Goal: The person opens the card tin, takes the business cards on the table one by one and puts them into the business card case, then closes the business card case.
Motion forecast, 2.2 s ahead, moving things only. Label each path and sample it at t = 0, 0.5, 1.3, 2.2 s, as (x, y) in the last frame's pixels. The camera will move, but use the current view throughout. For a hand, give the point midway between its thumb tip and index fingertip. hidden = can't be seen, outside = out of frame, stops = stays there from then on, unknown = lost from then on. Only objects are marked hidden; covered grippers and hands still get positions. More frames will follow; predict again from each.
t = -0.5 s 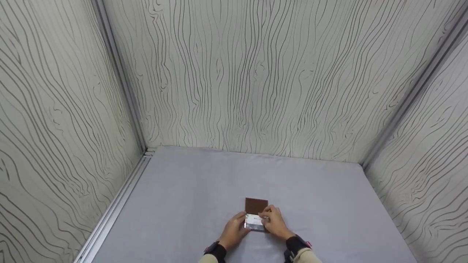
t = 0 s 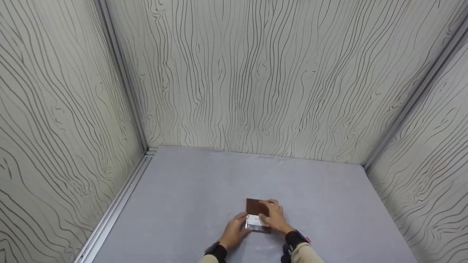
right hand: (265, 216) (269, 209) (273, 218) (271, 228)

